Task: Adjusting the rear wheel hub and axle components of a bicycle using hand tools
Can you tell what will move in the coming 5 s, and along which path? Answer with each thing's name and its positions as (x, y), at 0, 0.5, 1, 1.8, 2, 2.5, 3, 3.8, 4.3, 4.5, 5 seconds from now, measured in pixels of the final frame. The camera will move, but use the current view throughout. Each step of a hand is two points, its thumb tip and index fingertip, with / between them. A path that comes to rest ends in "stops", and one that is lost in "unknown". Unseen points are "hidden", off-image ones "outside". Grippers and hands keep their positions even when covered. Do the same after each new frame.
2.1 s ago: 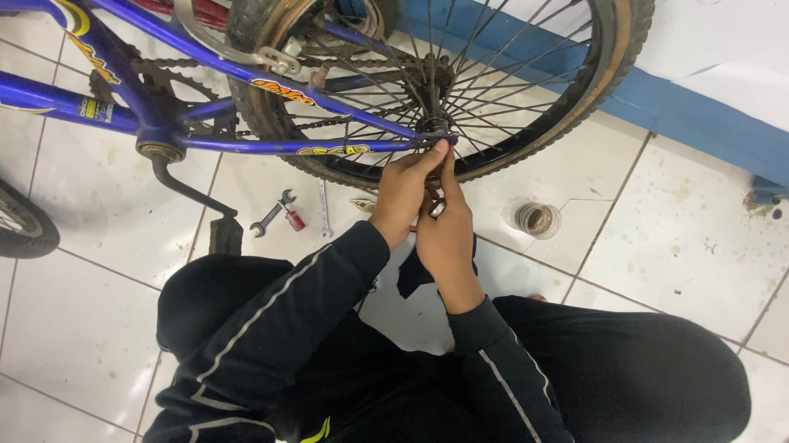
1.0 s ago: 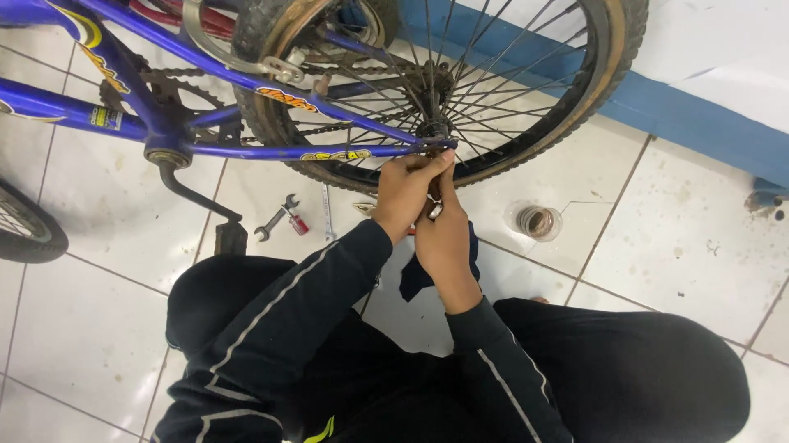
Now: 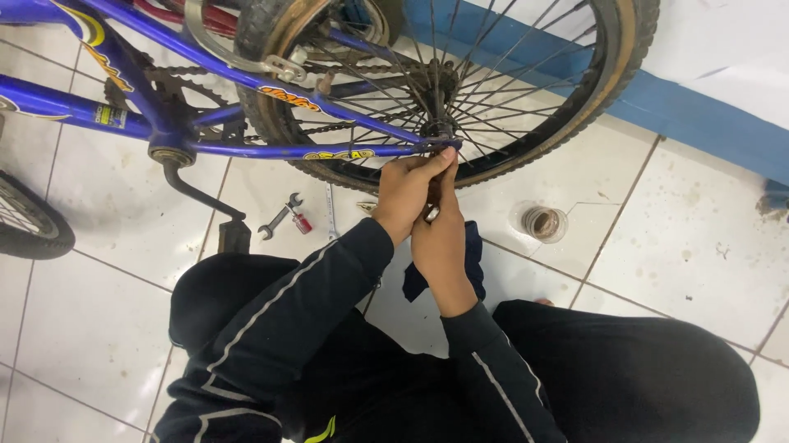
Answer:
dark metal offset ring wrench: (430, 212) (430, 211) (428, 213) (447, 208) (447, 207) (443, 206) (473, 198) (382, 188) (363, 182) (366, 166) (356, 170)
left hand: (457, 151)/(451, 171) (455, 159)/(442, 179) (443, 159)/(446, 183) (450, 149)/(455, 179) (443, 147)/(458, 173) (465, 156)/(457, 179) (440, 163)/(443, 190) (370, 200)/(367, 202) (365, 183)/(365, 194) (376, 177)/(377, 190) (362, 173)/(352, 187)
right hand: (424, 202)/(454, 157) (419, 200)/(459, 155) (420, 208)/(460, 154) (437, 203)/(480, 166) (438, 202)/(481, 167) (434, 197)/(474, 159) (451, 169)/(465, 161) (440, 173)/(428, 165) (446, 162)/(423, 161) stops

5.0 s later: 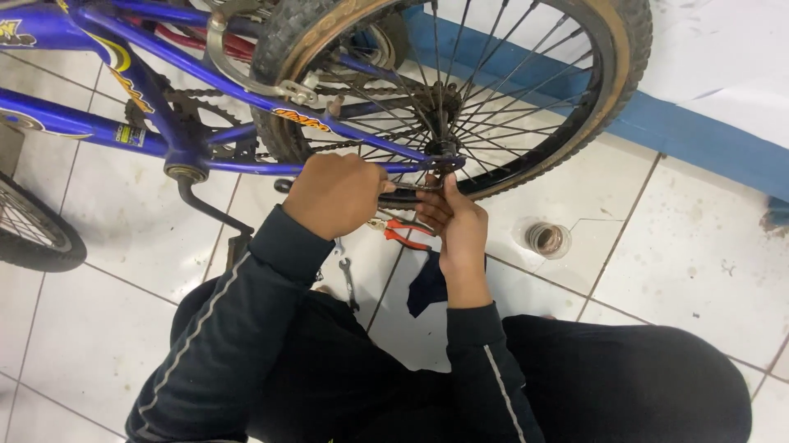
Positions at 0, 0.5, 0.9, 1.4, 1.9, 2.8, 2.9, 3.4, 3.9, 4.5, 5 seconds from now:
dark metal offset ring wrench: (364, 186) (424, 208) (426, 208) (412, 207) (373, 191) (421, 208) (410, 206) (370, 195) (382, 195) (440, 221) (392, 210)
left hand: (370, 188)/(360, 202) (417, 226)/(409, 236) (411, 222)/(402, 233) (403, 222)/(393, 230) (376, 193)/(366, 198) (411, 220)/(401, 229) (394, 218)/(384, 230) (380, 195)/(368, 201) (374, 208)/(365, 213) (435, 227)/(425, 240) (389, 222)/(374, 239)
right hand: (450, 176)/(427, 181) (440, 178)/(446, 179) (440, 179)/(442, 184) (448, 183)/(431, 184) (451, 177)/(424, 189) (448, 181)/(426, 193) (452, 181)/(427, 191) (466, 180)/(431, 185) (459, 180)/(442, 193) (454, 181)/(453, 187) (461, 187)/(458, 184)

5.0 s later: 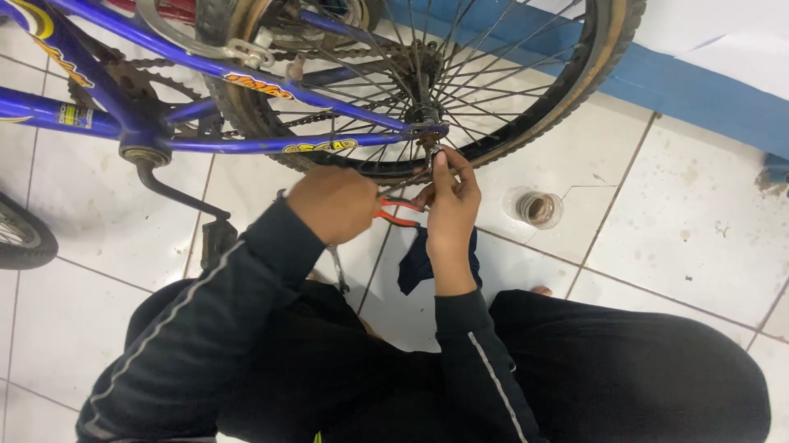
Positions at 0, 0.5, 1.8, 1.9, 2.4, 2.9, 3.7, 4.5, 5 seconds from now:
dark metal offset ring wrench: (370, 187) (355, 174) (384, 177) (410, 187) (412, 195) (403, 183) (351, 176) (421, 192) (394, 183)
left hand: (368, 200)/(353, 219) (343, 179)/(330, 196) (370, 190)/(367, 199) (397, 205)/(391, 216) (416, 197)/(402, 211) (395, 193)/(380, 208) (379, 174)/(370, 194) (419, 198)/(411, 209) (394, 200)/(376, 212)
right hand: (442, 158)/(439, 154) (432, 157)/(426, 159) (438, 152)/(422, 164) (434, 148)/(429, 152) (439, 149)/(437, 153) (444, 163)/(443, 158) (437, 158)/(430, 157) (440, 154)/(439, 147) (439, 164)/(432, 163)

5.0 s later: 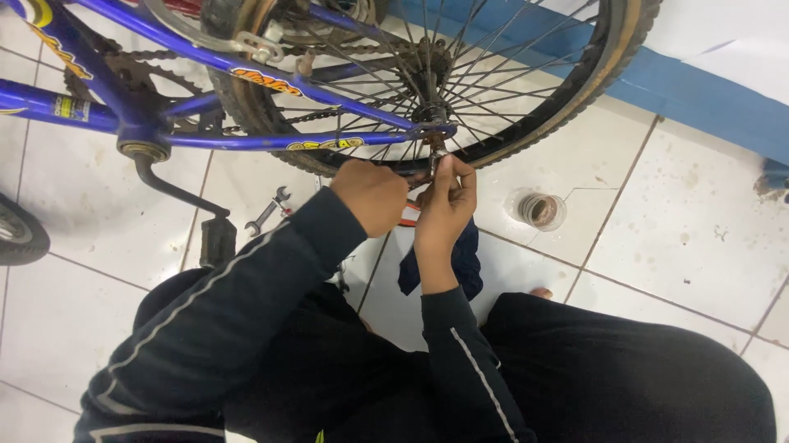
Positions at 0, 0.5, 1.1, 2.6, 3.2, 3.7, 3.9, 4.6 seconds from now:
dark metal offset ring wrench: (401, 182) (368, 182) (354, 173) (434, 182) (375, 172) (397, 176) (433, 183) (437, 205)
left hand: (400, 199)/(382, 211) (384, 184)/(370, 200) (392, 172)/(380, 198) (433, 196)/(425, 210) (377, 183)/(365, 195) (390, 191)/(384, 201) (427, 200)/(421, 208) (439, 210)/(419, 221)
right hand: (448, 164)/(441, 162) (446, 162)/(437, 163) (445, 157)/(432, 162) (448, 153)/(450, 148) (446, 158)/(443, 155) (446, 155)/(447, 151) (445, 151)/(453, 142) (485, 155)/(469, 145)

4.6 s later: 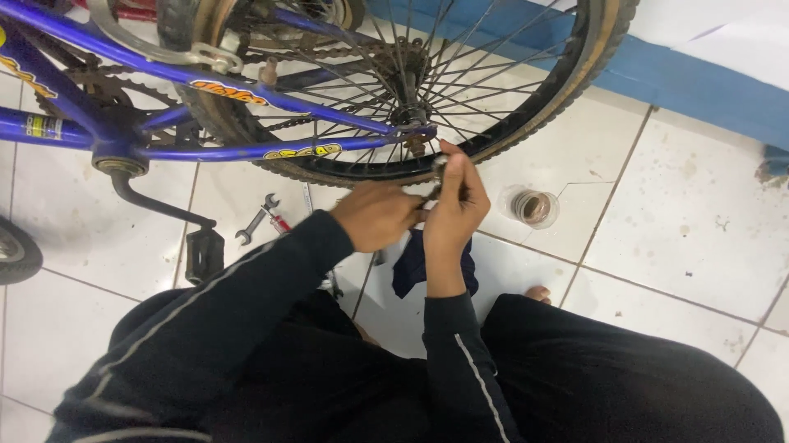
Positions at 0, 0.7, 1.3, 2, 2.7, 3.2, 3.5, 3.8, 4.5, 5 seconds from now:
dark metal offset ring wrench: (417, 209) (348, 189) (367, 182) (413, 192) (405, 204) (366, 184) (361, 173) (373, 175) (413, 190) (413, 191)
left hand: (420, 213)/(401, 226) (378, 193)/(355, 202) (375, 191)/(360, 197) (414, 201)/(403, 207) (402, 213)/(387, 225) (363, 198)/(348, 213) (356, 184)/(341, 197) (364, 184)/(348, 197) (411, 202)/(401, 210) (414, 195)/(400, 208)
right hand: (461, 156)/(445, 146) (428, 161)/(431, 151) (426, 159)/(430, 148) (417, 157)/(421, 140) (433, 160)/(436, 151) (429, 161)/(424, 157) (430, 161)/(424, 155) (429, 160)/(425, 155) (427, 156)/(435, 150) (424, 160)/(426, 149)

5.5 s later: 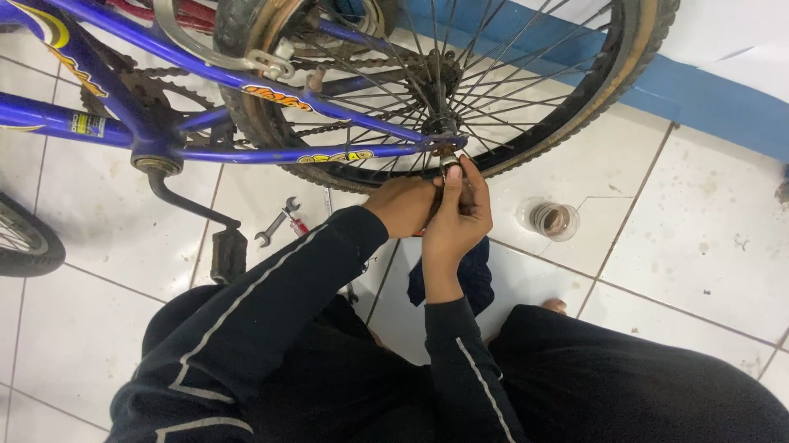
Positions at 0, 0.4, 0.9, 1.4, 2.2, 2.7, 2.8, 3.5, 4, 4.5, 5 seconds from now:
dark metal offset ring wrench: (438, 199) (438, 205) (397, 191) (404, 190) (444, 201) (405, 193) (397, 192) (415, 185) (445, 193) (421, 200) (405, 187)
left hand: (437, 210)/(421, 222) (439, 207)/(421, 218) (390, 197)/(379, 208) (396, 198)/(386, 208) (447, 211)/(430, 222) (398, 207)/(382, 217) (390, 203)/(378, 212) (402, 202)/(389, 214) (444, 207)/(431, 216) (413, 210)/(395, 220) (396, 198)/(385, 210)
right hand: (457, 170)/(462, 158) (469, 173)/(466, 161) (455, 167)/(447, 166) (457, 168)/(453, 163) (468, 169)/(465, 159) (461, 171)/(451, 162) (461, 174)/(453, 166) (460, 168)/(459, 165) (457, 167)/(460, 155) (469, 174)/(461, 164) (457, 171)/(456, 166)

